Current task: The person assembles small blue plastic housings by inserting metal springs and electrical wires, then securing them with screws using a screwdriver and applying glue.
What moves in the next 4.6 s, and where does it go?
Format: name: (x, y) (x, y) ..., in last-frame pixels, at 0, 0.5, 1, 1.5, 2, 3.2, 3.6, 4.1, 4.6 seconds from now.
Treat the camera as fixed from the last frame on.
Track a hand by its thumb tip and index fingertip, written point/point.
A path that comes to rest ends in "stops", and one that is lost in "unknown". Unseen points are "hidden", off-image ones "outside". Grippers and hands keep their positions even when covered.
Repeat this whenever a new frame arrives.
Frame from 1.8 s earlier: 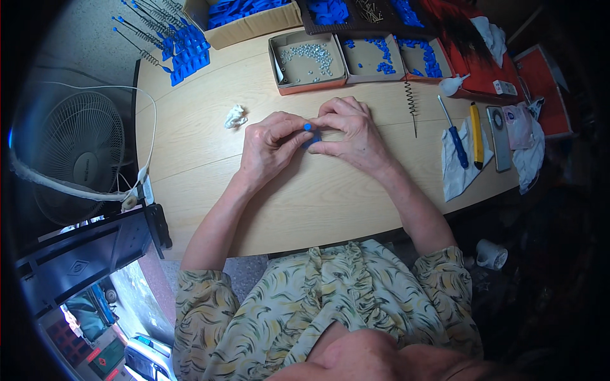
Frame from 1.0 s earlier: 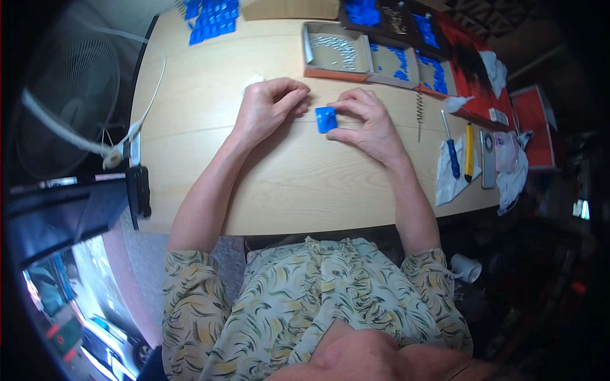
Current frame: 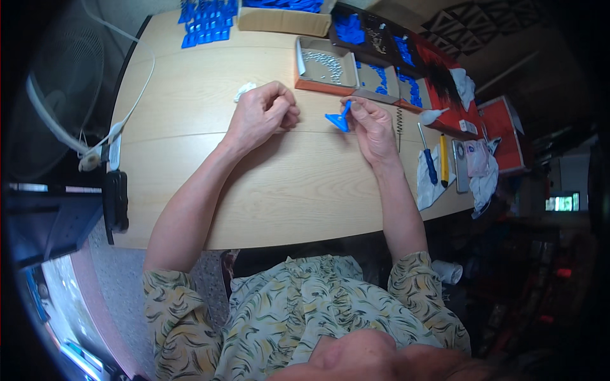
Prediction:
blue plastic housing with square base: (339, 119) (310, 132) stops
small blue plastic sleeve: hidden hidden hidden hidden hidden (348, 165) (339, 161) (335, 157) (340, 165)
black coiled spring rod with blue tip: (399, 121) (399, 121) (399, 121) (399, 121) (399, 121) (399, 121) (399, 121) (391, 124) (397, 138)
left hand: (283, 97)/(291, 106) (273, 98)/(283, 102) (260, 90)/(266, 103) (279, 94)/(277, 116) (290, 96)/(283, 115) (350, 176)/(352, 168) (343, 166)/(340, 163) (333, 161)/(339, 157) (340, 168)/(348, 166)
right hand: (353, 106)/(343, 100) (307, 128)/(310, 119) (323, 114)/(325, 114) (381, 104)/(389, 96) (405, 81)/(403, 80) (362, 169)/(359, 163) (409, 122)/(405, 119) (386, 122)/(385, 123) (387, 142)/(386, 136)

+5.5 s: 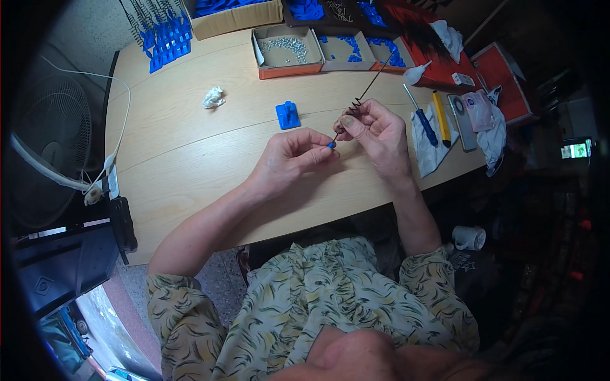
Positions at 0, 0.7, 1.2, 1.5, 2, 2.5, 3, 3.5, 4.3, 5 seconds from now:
small blue plastic sleeve: (332, 145) (371, 100) stops
black coiled spring rod with blue tip: (354, 110) (366, 80) stops
white glue bottle: (414, 74) (414, 74) (414, 74) (414, 75) (351, 61) (328, 77) (328, 78) (325, 79) stops
left hand: (327, 148)/(333, 146) (241, 104)/(257, 99) (249, 79)/(260, 78) (253, 84)/(266, 84) (279, 110)/(279, 95) (290, 120)/(289, 111) (292, 116)/(290, 108) stops
right hand: (345, 119)/(344, 113) (362, 80)/(363, 83) (419, 80)/(430, 77) (411, 77)/(419, 73) (360, 72)/(348, 58) (341, 83)/(332, 78) (343, 75)/(326, 86) (340, 75)/(321, 87) (339, 75)/(325, 87) (335, 77)/(326, 88)

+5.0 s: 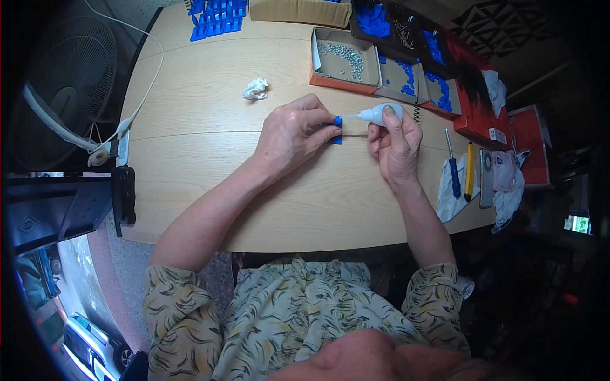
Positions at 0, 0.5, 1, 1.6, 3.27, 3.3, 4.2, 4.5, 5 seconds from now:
small blue plastic sleeve: (416, 139) (416, 139) (416, 139) (416, 139) (416, 139) (416, 139) (413, 137) (410, 138) (375, 105)
black coiled spring rod with blue tip: (417, 113) (417, 113) (417, 113) (417, 113) (417, 113) (417, 113) (414, 117) (414, 117) (406, 90)
white glue bottle: (383, 114) (383, 114) (386, 113) (390, 112) (456, 124) (456, 124) (462, 125) stops

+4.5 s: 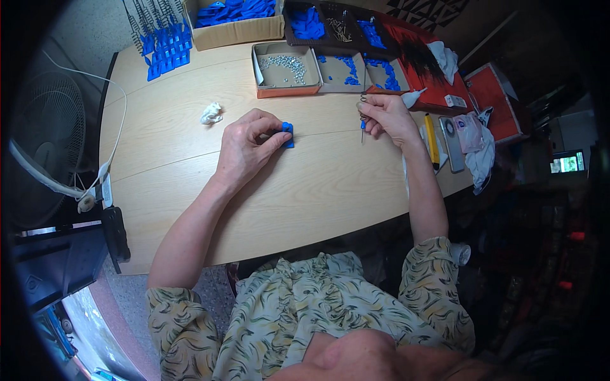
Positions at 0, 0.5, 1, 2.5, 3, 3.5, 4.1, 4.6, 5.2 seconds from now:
blue plastic housing with square base: (288, 134) (290, 135) (291, 136) (302, 132) (300, 133) (294, 134) stops
small blue plastic sleeve: (363, 125) (310, 101) (292, 110) (279, 119) (276, 120) (282, 116) stops
black coiled spring rod with blue tip: (363, 105) (338, 81) (315, 93) (304, 93) (302, 94) (299, 94) stops
left hand: (285, 135)/(284, 129) (287, 137)/(286, 130) (291, 136)/(285, 130) (298, 132)/(292, 125) (300, 135)/(293, 128) (294, 136)/(287, 131) stops
right hand: (358, 104)/(360, 111) (329, 86)/(323, 84) (306, 107)/(308, 95) (313, 101)/(306, 94) (308, 101)/(303, 94) (298, 108)/(303, 99) (295, 108)/(301, 99) (296, 104)/(300, 98) (299, 104)/(293, 98)

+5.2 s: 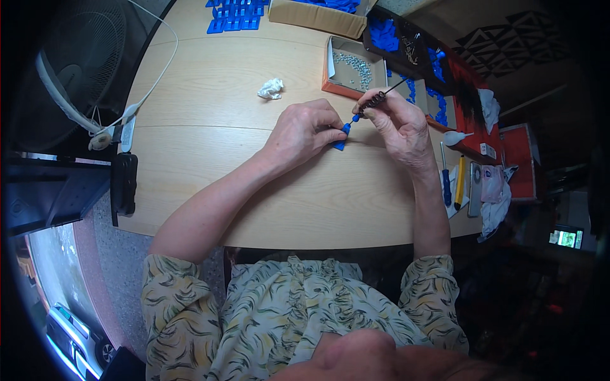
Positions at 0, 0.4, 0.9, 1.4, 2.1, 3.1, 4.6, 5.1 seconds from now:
small blue plastic sleeve: (356, 118) (355, 119) (382, 103) (366, 116) (358, 119) (353, 118) (360, 114) (355, 119)
black coiled spring rod with blue tip: (375, 100) (374, 101) (413, 87) (393, 101) (379, 103) (373, 102) (389, 97) (380, 105)
right hand: (366, 111)/(361, 102) (361, 113)/(365, 107) (390, 94)/(395, 87) (375, 108)/(378, 103) (363, 114)/(365, 105) (355, 112)/(367, 109) (372, 103)/(374, 99) (358, 112)/(367, 108)

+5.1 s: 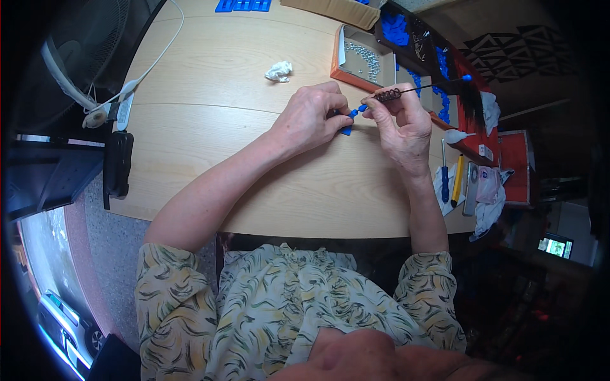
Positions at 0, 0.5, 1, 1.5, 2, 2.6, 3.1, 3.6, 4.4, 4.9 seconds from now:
small blue plastic sleeve: (362, 108) (362, 108) (361, 110) (360, 109) (360, 108) (372, 100) (376, 104) (375, 128) (380, 109) (376, 106)
black coiled spring rod with blue tip: (388, 96) (386, 93) (389, 93) (391, 89) (387, 90) (407, 87) (413, 101) (414, 132) (410, 109) (405, 98)
left hand: (348, 119)/(344, 114) (350, 121)/(345, 116) (351, 120)/(345, 113) (351, 122)/(345, 115) (352, 120)/(347, 114) (349, 119)/(346, 112) (350, 123)/(346, 110) (366, 131)/(364, 123) (350, 119)/(347, 111) (348, 119)/(349, 112)
right hand: (366, 101)/(375, 98) (369, 107)/(365, 91) (368, 104)/(370, 96) (376, 92)/(372, 91) (376, 93)/(372, 92) (403, 78)/(394, 80) (416, 94)/(402, 94) (412, 127)/(402, 119) (393, 106)/(392, 103) (389, 98)/(388, 97)

